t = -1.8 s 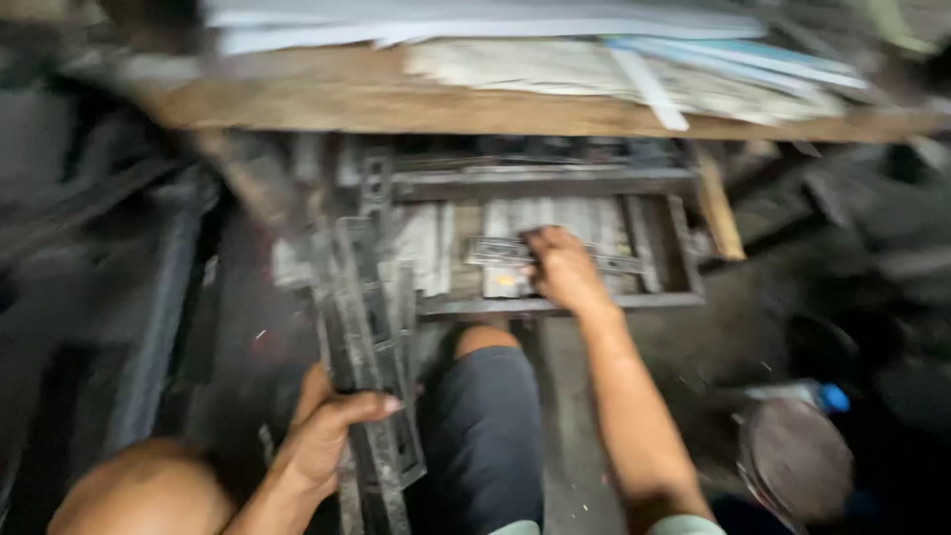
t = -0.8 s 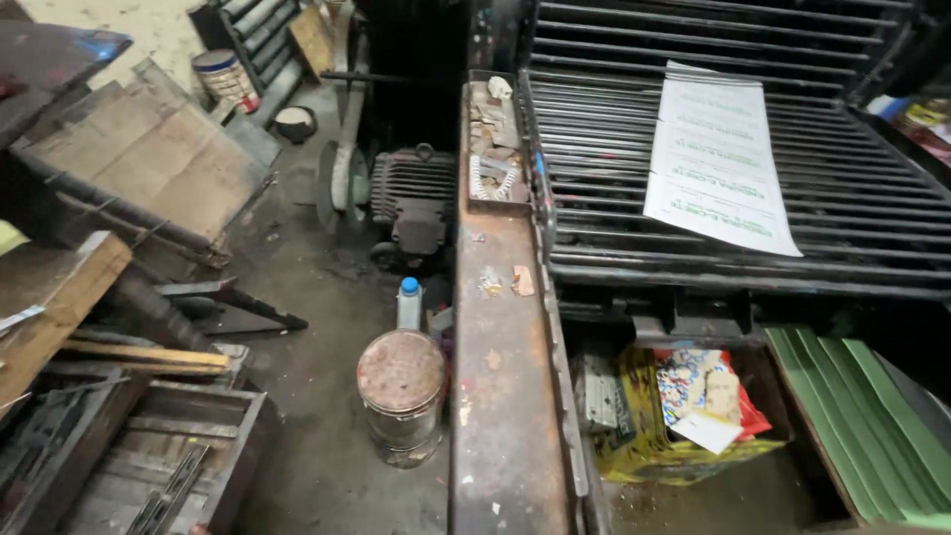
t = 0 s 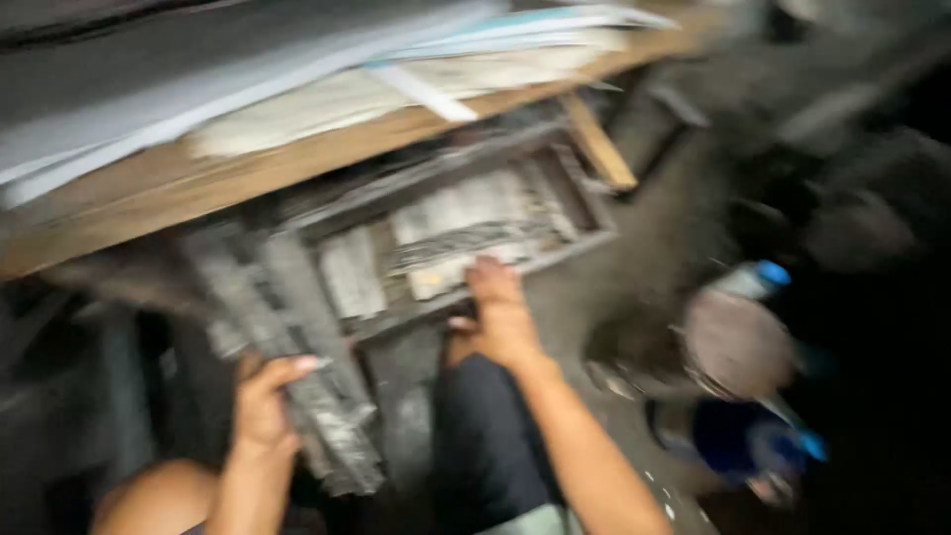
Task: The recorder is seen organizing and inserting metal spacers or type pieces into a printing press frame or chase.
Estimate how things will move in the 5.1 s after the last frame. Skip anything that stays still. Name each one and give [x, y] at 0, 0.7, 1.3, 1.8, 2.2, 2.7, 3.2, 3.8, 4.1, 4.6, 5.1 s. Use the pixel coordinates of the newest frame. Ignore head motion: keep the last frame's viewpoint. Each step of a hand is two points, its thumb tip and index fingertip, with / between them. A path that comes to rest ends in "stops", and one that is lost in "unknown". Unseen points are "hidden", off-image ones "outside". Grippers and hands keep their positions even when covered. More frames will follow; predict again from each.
bundle of metal spacer bars: [297, 364] [246, 404] [258, 410] [261, 420] [261, 414] [257, 421] [263, 421] [260, 409] [256, 414] stops
long slotted metal spacer: hidden [246, 351] [259, 355] [258, 369] [259, 366] [257, 369] [261, 368] hidden hidden hidden hidden
wooden drawer of metal strips: [453, 241] [453, 241] [442, 255] [456, 287] [442, 276] stops
left hand: [302, 366]/[301, 324] [276, 427]/[291, 378] [285, 433]/[288, 382] [288, 439]/[300, 388] [287, 435]/[310, 384] [286, 439]/[299, 383] [290, 435]/[307, 383] [283, 431]/[295, 381] [281, 442]/[297, 390] [281, 446]/[300, 385] [273, 449]/[292, 389]
right hand: [456, 324]/[469, 267] [444, 324]/[463, 279] [419, 338]/[427, 328] [442, 390]/[452, 379] [433, 347]/[436, 339] [399, 241]/[398, 238] [397, 241]/[399, 224] [411, 195]/[420, 189] [421, 133]/[451, 93] [438, 61]/[435, 54] [424, 104]/[430, 85]

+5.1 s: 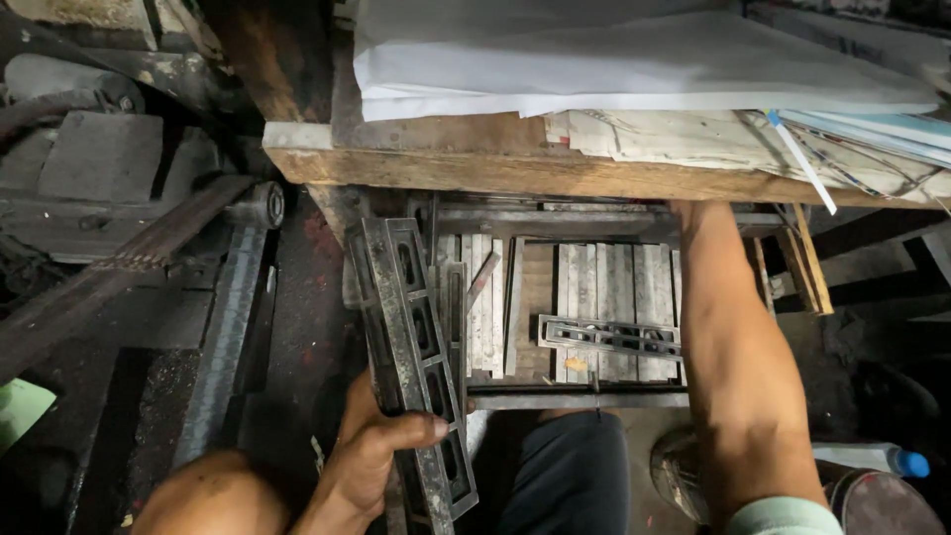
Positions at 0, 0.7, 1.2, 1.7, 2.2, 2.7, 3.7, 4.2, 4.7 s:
left hand: [429, 427]/[449, 369] [426, 424]/[445, 365] [424, 422]/[442, 365] [432, 417]/[447, 360] [440, 408]/[452, 352] [430, 422]/[447, 374] [430, 420]/[441, 366] [428, 416]/[441, 353] [442, 412]/[445, 359]
right hand: [651, 157]/[660, 141] [579, 205]/[577, 185] [568, 256]/[566, 238] [577, 288]/[575, 271] [568, 286]/[568, 272] [569, 229]/[569, 225] [474, 232]/[488, 219] [471, 226]/[489, 208] [487, 212]/[492, 184]

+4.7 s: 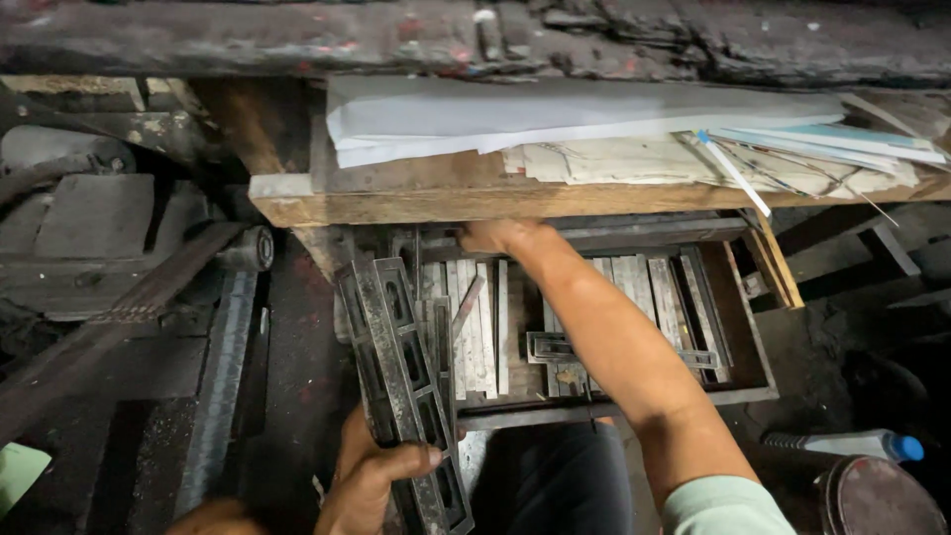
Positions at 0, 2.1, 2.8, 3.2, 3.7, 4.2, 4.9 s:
bundle of metal spacer bars: [404, 401] hidden [456, 370] [449, 363] [477, 381] [500, 405] [495, 422]
long slotted metal spacer: hidden hidden hidden hidden [484, 346] [520, 346] [516, 358]
right hand: [466, 229]/[469, 200] [597, 178]/[594, 168] [561, 193]/[571, 162] [562, 191]/[582, 153] [567, 195]/[586, 165] [575, 188]/[598, 157] [566, 193]/[587, 154]

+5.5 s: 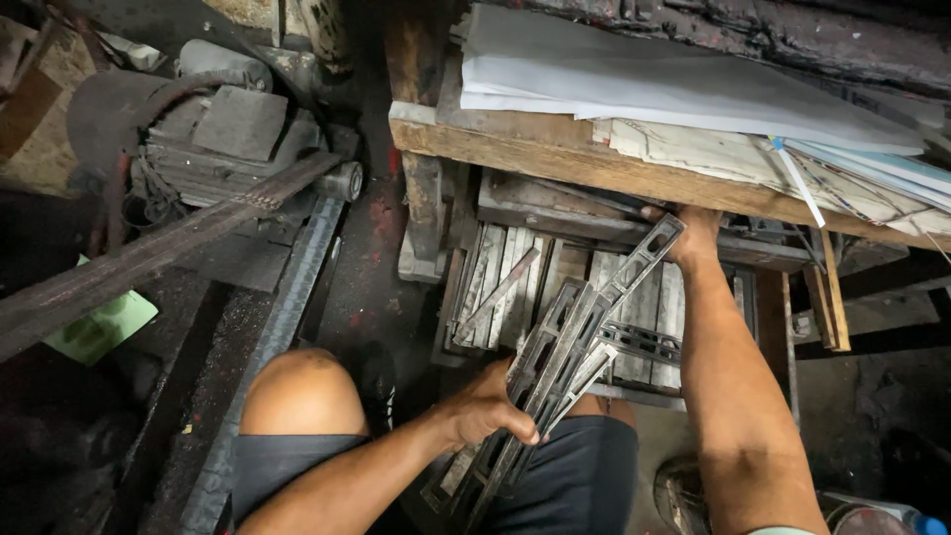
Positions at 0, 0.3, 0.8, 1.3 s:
bundle of metal spacer bars: [532, 398] [533, 391] [540, 376] [547, 362]
wooden drawer of metal strips: [615, 315] [615, 315] [615, 315] [601, 339]
left hand: [529, 436]/[556, 382] [529, 430]/[559, 378] [533, 420]/[557, 382] [538, 401]/[562, 368]
right hand: [641, 214]/[680, 180] [639, 214]/[665, 190] [695, 293]/[724, 298] [560, 412]/[644, 432]

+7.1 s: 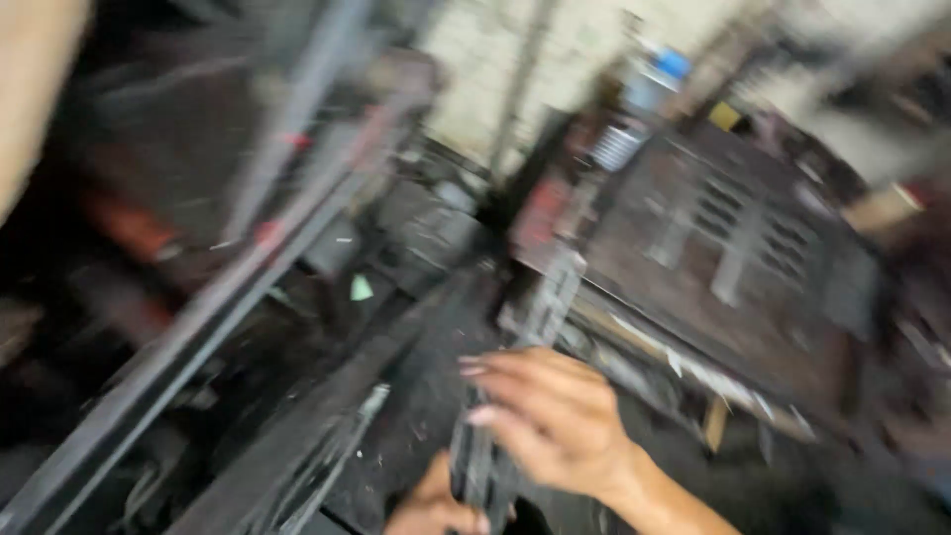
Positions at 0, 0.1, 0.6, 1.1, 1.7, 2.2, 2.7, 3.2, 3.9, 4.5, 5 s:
bundle of metal spacer bars: hidden [517, 435] [669, 387] [660, 332] [711, 314] [802, 322] [854, 329] [909, 363] [940, 345] [605, 188] [493, 219]
long slotted metal spacer: hidden [555, 362] [737, 334] [736, 304] [806, 316] [872, 347] [934, 348] outside outside [876, 265] [744, 253]
right hand: [470, 419]/[472, 374] [589, 415]/[593, 387] [770, 370]/[725, 348] [780, 312]/[730, 291] [812, 320]/[786, 305] [872, 347]/[842, 334] [935, 339]/[914, 340] outside outside [816, 277]/[837, 248] [704, 277]/[704, 245]

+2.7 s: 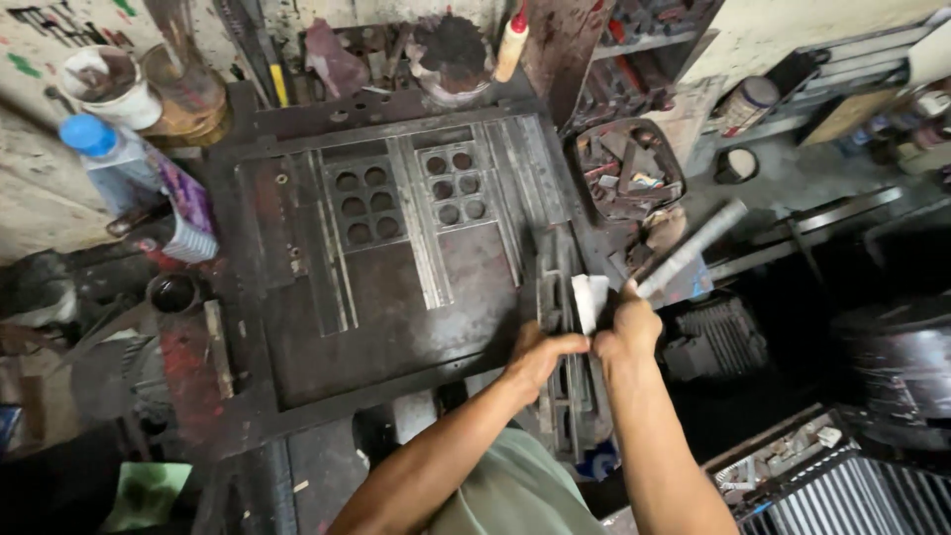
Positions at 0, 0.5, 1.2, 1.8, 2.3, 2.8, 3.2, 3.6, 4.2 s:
bundle of metal spacer bars: [565, 342] [623, 324] [630, 307] [233, 432] outside [162, 493] [170, 500] [184, 489] [213, 460]
long slotted metal spacer: [632, 300] [667, 253] [654, 247] [526, 333] [435, 345] [429, 340] [416, 333] [435, 330] [435, 323]
left hand: [585, 347]/[589, 334] [630, 314]/[641, 313] [631, 288]/[649, 285] [230, 434]/[229, 398] outside/[152, 506] [161, 501]/[167, 460] [159, 503]/[170, 462] [178, 489]/[184, 451] [206, 466]/[221, 425]
right hand: [631, 280]/[622, 280] [639, 256]/[660, 240] [636, 247]/[657, 213] [501, 339]/[498, 303] [431, 361]/[408, 334] [437, 352]/[423, 328] [426, 347]/[427, 326] [452, 330]/[477, 334] [461, 322]/[488, 330]

